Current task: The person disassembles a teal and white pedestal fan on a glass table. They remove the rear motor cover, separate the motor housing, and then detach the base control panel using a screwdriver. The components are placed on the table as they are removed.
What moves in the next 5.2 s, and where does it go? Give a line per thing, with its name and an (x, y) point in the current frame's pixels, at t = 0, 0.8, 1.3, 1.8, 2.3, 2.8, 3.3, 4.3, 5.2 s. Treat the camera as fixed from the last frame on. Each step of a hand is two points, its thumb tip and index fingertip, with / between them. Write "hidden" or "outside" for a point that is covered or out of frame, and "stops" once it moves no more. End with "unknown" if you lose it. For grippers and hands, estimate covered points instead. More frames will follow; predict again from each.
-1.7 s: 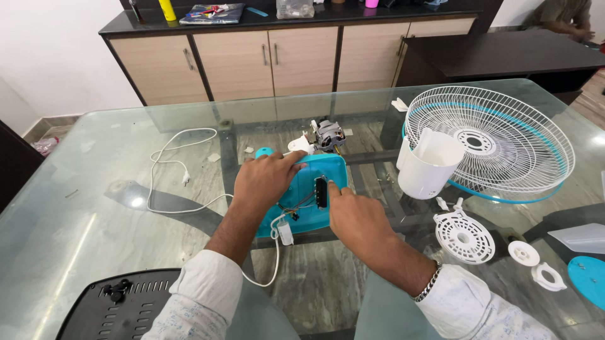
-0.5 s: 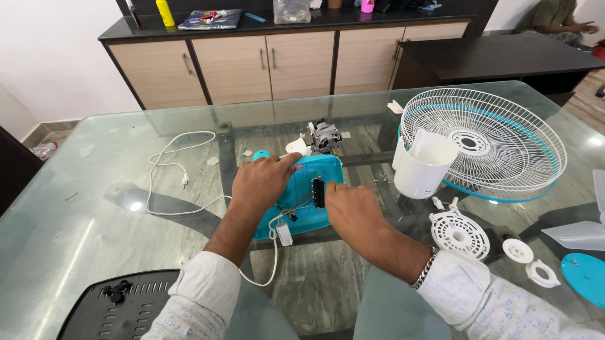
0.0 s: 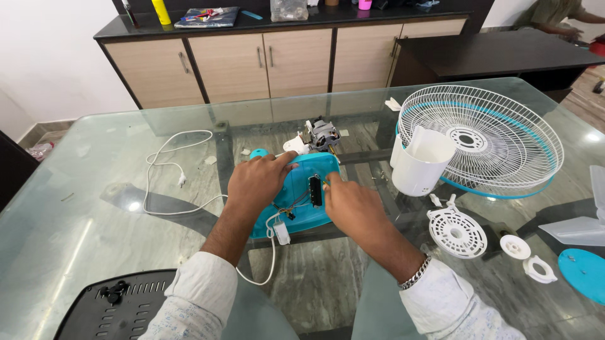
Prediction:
yellow-handled screwdriver: hidden (325, 183) (325, 183) (323, 183) (327, 181) (329, 185) (369, 176) (353, 197) (324, 196)
left hand: (295, 167)/(290, 155) (294, 166)/(289, 154) (293, 166)/(288, 154) (292, 165)/(287, 153) (292, 164)/(288, 152) (291, 165)/(288, 153) (324, 187)/(320, 172) (311, 181)/(312, 176) (263, 204)/(260, 193)
right hand: (327, 187)/(334, 186) (327, 190)/(336, 195) (330, 194)/(337, 185) (332, 200)/(334, 194) (329, 184)/(327, 194) (328, 189)/(329, 200) (347, 191)/(362, 185) (334, 214)/(344, 203) (323, 201)/(317, 204)

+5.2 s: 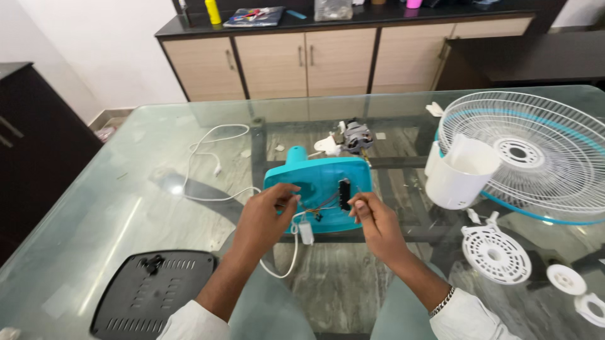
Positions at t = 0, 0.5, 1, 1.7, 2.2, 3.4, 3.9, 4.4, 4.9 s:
yellow-handled screwdriver: (359, 197) (253, 243) (203, 276) (202, 272) (259, 226) (383, 216) (364, 218) (355, 225) (362, 226)
left hand: (298, 199)/(297, 187) (186, 248)/(187, 242) (198, 296)/(197, 287) (182, 286)/(184, 281) (236, 238)/(236, 229) (347, 221)/(346, 212) (344, 220)/(341, 212) (339, 223)/(330, 210) (347, 226)/(344, 217)
right hand: (358, 203)/(351, 205) (244, 249)/(242, 246) (198, 291)/(208, 282) (195, 288)/(199, 279) (242, 234)/(244, 235) (364, 217)/(369, 216) (365, 223)/(359, 213) (356, 233)/(357, 226) (361, 231)/(359, 223)

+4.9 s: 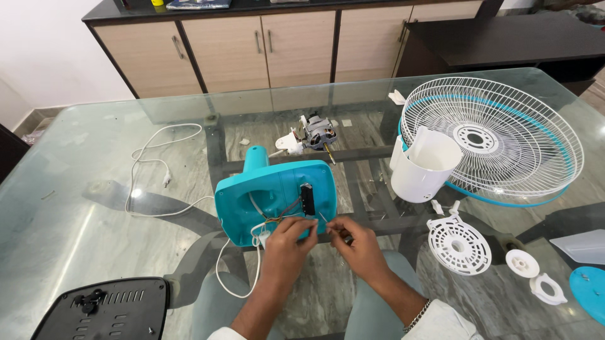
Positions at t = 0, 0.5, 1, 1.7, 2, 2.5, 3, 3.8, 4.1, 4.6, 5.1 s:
yellow-handled screwdriver: (332, 227) (332, 224) (327, 227) (325, 228) (327, 227) (323, 234) (327, 254) (325, 255) stops
left hand: (316, 231)/(312, 221) (313, 224)/(308, 214) (313, 225)/(299, 212) (311, 222)/(298, 212) (311, 220)/(302, 211) stops
right hand: (331, 232)/(329, 224) (331, 228)/(329, 216) (326, 233)/(323, 221) (326, 234)/(324, 222) (327, 232)/(326, 223) (322, 240)/(321, 229) (321, 240)/(315, 237) (319, 239)/(316, 235) (318, 239)/(315, 234) (322, 237)/(314, 229) (317, 242)/(313, 234)

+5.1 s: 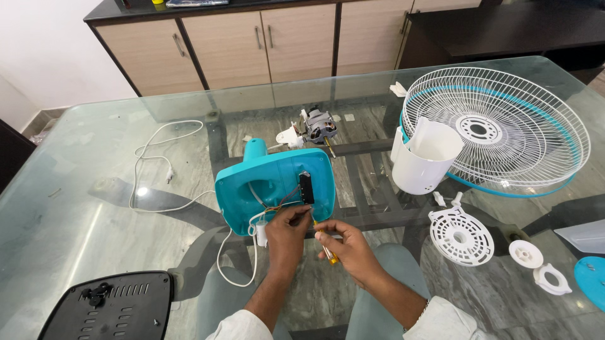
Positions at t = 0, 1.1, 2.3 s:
yellow-handled screwdriver: (325, 244) (344, 228) (330, 237)
right hand: (318, 236)/(314, 228) (335, 230)/(331, 221) (320, 238)/(330, 230)

